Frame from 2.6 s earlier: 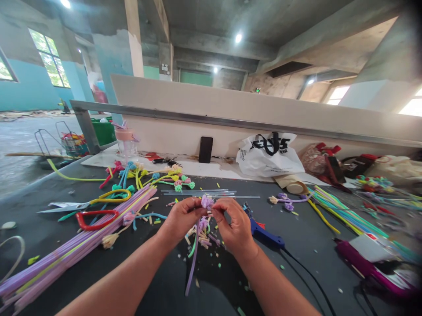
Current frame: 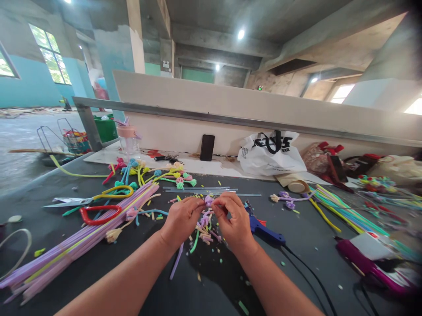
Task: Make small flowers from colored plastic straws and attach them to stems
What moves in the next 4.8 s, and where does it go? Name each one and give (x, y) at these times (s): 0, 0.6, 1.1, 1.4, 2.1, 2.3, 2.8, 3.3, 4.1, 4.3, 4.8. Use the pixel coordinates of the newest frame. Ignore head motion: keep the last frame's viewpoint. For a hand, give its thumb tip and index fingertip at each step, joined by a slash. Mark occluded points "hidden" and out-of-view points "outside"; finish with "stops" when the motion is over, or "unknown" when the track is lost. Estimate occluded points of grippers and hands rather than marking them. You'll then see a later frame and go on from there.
purple flower with purple stem: (209, 202) (211, 206) (206, 213) (205, 216) (206, 218) (206, 218) (204, 217) stops
left hand: (203, 206)/(208, 206) (208, 209)/(208, 214) (203, 216)/(204, 214) (205, 219)/(202, 220) (205, 220)/(205, 222) (204, 219)/(204, 222) (204, 219)/(204, 221) (204, 220)/(205, 220) (204, 217)/(204, 217) (204, 216)/(205, 216) (205, 215)/(203, 218)
right hand: (215, 205)/(213, 206) (225, 201)/(219, 200) (218, 205)/(217, 210) (209, 212)/(210, 214) (212, 216)/(211, 219) (212, 215)/(211, 219) (208, 213)/(210, 215) (208, 214)/(207, 215) (211, 211)/(209, 213) (212, 211)/(210, 213) (211, 212)/(211, 217)

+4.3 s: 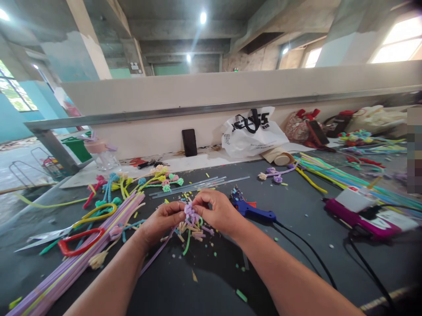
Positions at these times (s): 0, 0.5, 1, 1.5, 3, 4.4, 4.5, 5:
purple flower with purple stem: (189, 212) (187, 212) (186, 210) (186, 204) (187, 201) (189, 204) (189, 204) (180, 194)
left hand: (187, 215)/(190, 214) (187, 213)/(187, 217) (185, 211)/(184, 212) (183, 205)/(184, 207) (184, 203)/(184, 205) (192, 207)/(189, 210) (193, 207)/(190, 211) (181, 200)/(179, 205)
right hand: (195, 207)/(192, 210) (193, 209)/(194, 213) (194, 200)/(194, 204) (188, 205)/(189, 217) (191, 205)/(190, 211) (197, 203)/(194, 208) (198, 204)/(195, 210) (202, 193)/(200, 195)

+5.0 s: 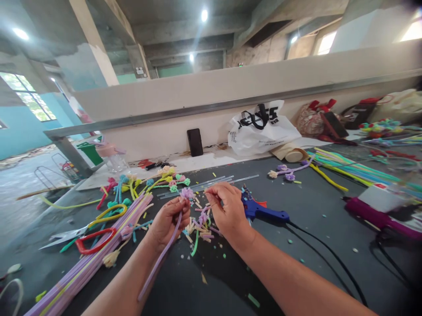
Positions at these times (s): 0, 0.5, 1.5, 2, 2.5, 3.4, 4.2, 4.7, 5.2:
purple flower with purple stem: (186, 195) (192, 198) (192, 195) (196, 199) (188, 191) (198, 197) (186, 203) (186, 208) (190, 208)
left hand: (187, 201)/(186, 206) (190, 205)/(191, 209) (191, 201)/(191, 203) (195, 204)/(195, 207) (190, 199)/(189, 198) (190, 202)/(194, 200) (184, 208)/(190, 199) (180, 213)/(191, 195) (184, 205)/(185, 204)
right hand: (208, 194)/(206, 196) (202, 199)/(201, 200) (205, 200)/(202, 189) (199, 204)/(198, 193) (200, 198)/(198, 193) (196, 202)/(202, 208) (190, 207)/(191, 217) (188, 215)/(191, 220) (191, 212)/(198, 218)

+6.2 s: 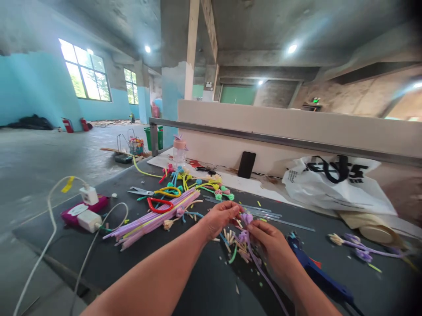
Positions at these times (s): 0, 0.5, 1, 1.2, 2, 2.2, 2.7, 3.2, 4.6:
purple flower with purple stem: (247, 219) (250, 216) (251, 218) (252, 217) (247, 219) (248, 219) (246, 228) (247, 221) (267, 214)
pink flower with blue stem: (191, 213) (191, 213) (201, 216) (213, 211) (238, 247) stops
long light purple straw: hidden hidden hidden hidden hidden hidden (166, 211) (186, 171) (248, 257)
left hand: (239, 208)/(241, 213) (231, 206)/(229, 207) (187, 215)/(187, 215) (196, 202)/(200, 204) (172, 199)/(172, 201) (169, 212)/(168, 215) (175, 208)/(172, 211) (191, 173)/(188, 175) (232, 222)/(240, 221)
right hand: (245, 225)/(249, 234) (251, 223)/(251, 226) (252, 224)/(253, 232) (254, 224)/(253, 229) (249, 225)/(249, 232) (249, 226)/(249, 232) (249, 234)/(249, 239) (248, 228)/(248, 235) (268, 220)/(266, 223)

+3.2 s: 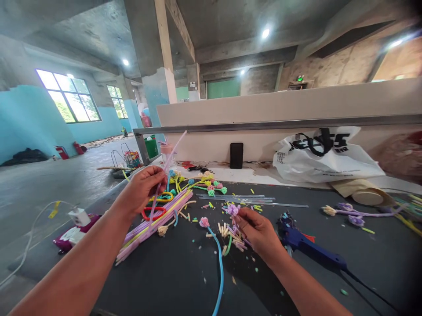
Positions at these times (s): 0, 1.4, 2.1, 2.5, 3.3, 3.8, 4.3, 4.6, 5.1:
purple flower with purple stem: (233, 211) (249, 200) (250, 199) (249, 201) (230, 211) (228, 212) stops
long light purple straw: (163, 175) (235, 246) (238, 223) (244, 221) (229, 221) hidden hidden hidden hidden
left hand: (168, 176)/(166, 178) (214, 214)/(221, 212) (235, 275)/(261, 263) (230, 224)/(236, 223) (223, 217)/(225, 222) (222, 214)/(219, 221) stops
right hand: (234, 217)/(236, 224) (251, 206)/(250, 209) (253, 205)/(253, 209) (252, 207)/(251, 213) (235, 217)/(234, 219) (232, 217)/(229, 224) (229, 221)/(226, 224) (231, 219)/(227, 226) (230, 222)/(230, 228)

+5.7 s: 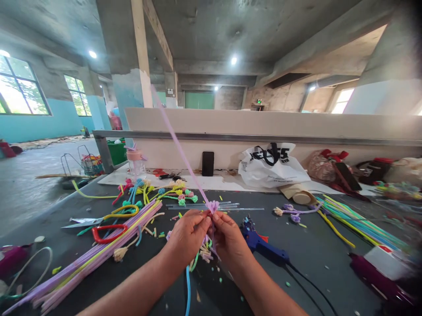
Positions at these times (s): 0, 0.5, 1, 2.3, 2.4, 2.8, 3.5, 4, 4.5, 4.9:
purple flower with purple stem: (213, 207) (202, 213) (200, 216) (205, 236) (210, 244) (193, 219) (202, 226) (196, 216) (194, 212) (194, 209)
long light purple straw: (182, 154) (170, 177) (155, 146) (176, 171) (181, 181) hidden hidden (249, 294) (246, 290) hidden
left hand: (208, 218)/(213, 230) (204, 224)/(209, 236) (205, 226)/(209, 223) (202, 243)/(197, 257) (204, 248)/(202, 263) (188, 226)/(190, 235) (192, 235)/(197, 243) (190, 227)/(193, 235) (188, 228)/(194, 220) (190, 215)/(195, 219)
right hand: (212, 216)/(211, 218) (206, 224)/(205, 228) (202, 228)/(200, 230) (193, 223)/(199, 231) (190, 223)/(193, 230) (195, 227)/(203, 235) (197, 252)/(200, 248) (194, 225)/(193, 231) (189, 217)/(191, 221) (192, 215)/(192, 218)

